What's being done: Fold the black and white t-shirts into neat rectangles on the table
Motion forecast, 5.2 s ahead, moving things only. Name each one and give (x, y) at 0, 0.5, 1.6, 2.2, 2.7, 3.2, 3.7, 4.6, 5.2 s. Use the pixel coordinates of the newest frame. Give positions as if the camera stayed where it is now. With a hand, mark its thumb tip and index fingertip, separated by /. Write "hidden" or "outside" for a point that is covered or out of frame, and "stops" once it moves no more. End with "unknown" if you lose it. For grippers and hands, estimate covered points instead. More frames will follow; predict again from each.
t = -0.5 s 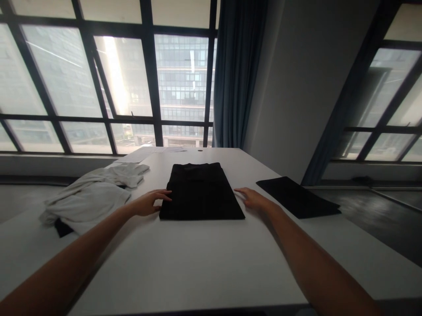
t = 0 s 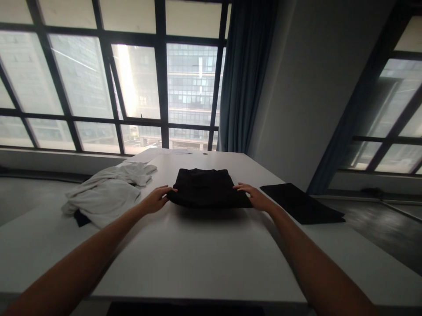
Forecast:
black t-shirt: (206, 190) (203, 195) (200, 201) (205, 201) (204, 194) (258, 146) (296, 198) (302, 201) (302, 201)
white t-shirt: (105, 198) (105, 198) (105, 198) (105, 198) (105, 198) (105, 198) (105, 198) (143, 184) (192, 201)
left hand: (174, 198)/(178, 197) (177, 180)/(173, 181) (186, 205)/(183, 195) (185, 204)/(181, 195) (180, 199)/(180, 191) (182, 207)/(181, 200) (181, 205)/(182, 199) (157, 176)/(161, 173) (191, 221)/(194, 198)
right hand: (240, 197)/(233, 195) (235, 179)/(233, 183) (213, 201)/(214, 195) (223, 187)/(226, 194) (221, 175)/(222, 175) (271, 133)/(272, 132) (323, 201)/(333, 203) (224, 195)/(224, 193) unknown

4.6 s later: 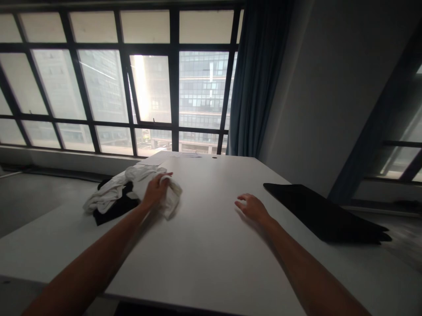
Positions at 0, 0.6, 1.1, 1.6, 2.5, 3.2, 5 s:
white t-shirt: (157, 189) (203, 208) (206, 208) (206, 212) (213, 194) (213, 214) (211, 222)
left hand: (170, 181)/(173, 178) (202, 228)/(205, 204) (190, 198)/(193, 194) (192, 208)/(194, 197) (184, 204)/(183, 195) (189, 207)/(190, 200) (170, 164)/(166, 168)

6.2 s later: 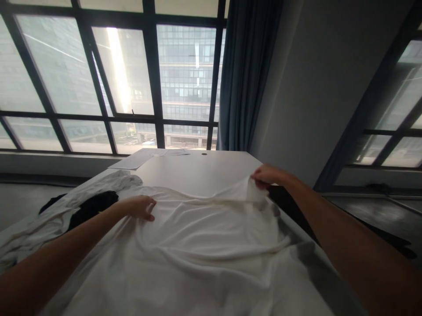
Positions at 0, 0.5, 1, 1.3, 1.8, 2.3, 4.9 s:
white t-shirt: (201, 248) (195, 242) (192, 228) (194, 225) (194, 227) (193, 223) (192, 221)
left hand: (154, 217)/(156, 202) (157, 199)/(155, 189) (162, 195)/(161, 185) (165, 187)/(163, 181) (160, 192)/(157, 185) (154, 198)/(154, 197) (109, 219)/(108, 211)

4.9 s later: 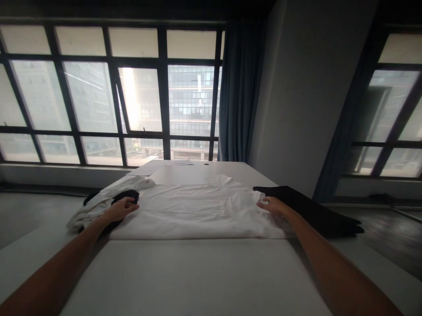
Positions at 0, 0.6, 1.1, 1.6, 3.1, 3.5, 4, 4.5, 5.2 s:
white t-shirt: (198, 209) (197, 209) (199, 210) (197, 225) (200, 217) (199, 226) (194, 232) (193, 229) (193, 235)
left hand: (140, 204)/(136, 201) (134, 209)/(135, 204) (136, 225)/(139, 210) unknown
right hand: (256, 203)/(260, 202) (263, 206)/(261, 200) (267, 222)/(265, 209) (264, 218)/(266, 210) (239, 216)/(240, 210) (243, 221)/(243, 211) (234, 199)/(241, 203) (226, 186)/(226, 183) (247, 202)/(248, 198)

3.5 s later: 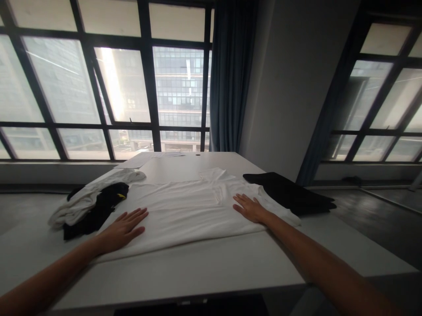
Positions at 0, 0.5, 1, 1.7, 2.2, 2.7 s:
white t-shirt: (191, 213) (187, 219) (186, 217) (186, 222) (183, 219) (189, 221)
left hand: (144, 227)/(149, 213) (151, 202)/(149, 204) (149, 186)/(150, 185) (141, 185)/(141, 185) (134, 191)/(135, 192) (141, 217)/(142, 203)
right hand: (233, 205)/(233, 197) (225, 187)/(232, 190) (218, 175)/(218, 172) (237, 188)/(238, 185) (238, 187)/(237, 186) unknown

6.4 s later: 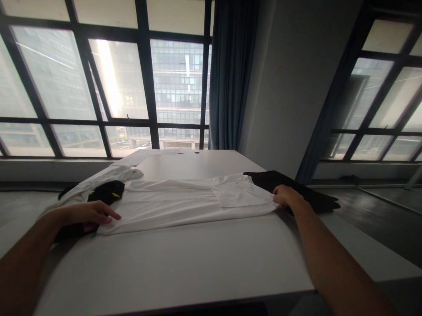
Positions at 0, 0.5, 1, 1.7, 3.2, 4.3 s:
white t-shirt: (193, 203) (191, 204) (192, 203) (191, 204) (180, 208) (182, 203)
right hand: (274, 200)/(272, 196) (241, 203)/(241, 197) (244, 199)/(242, 198) (245, 203)/(242, 198) (225, 199)/(227, 190) (194, 178)/(200, 175)

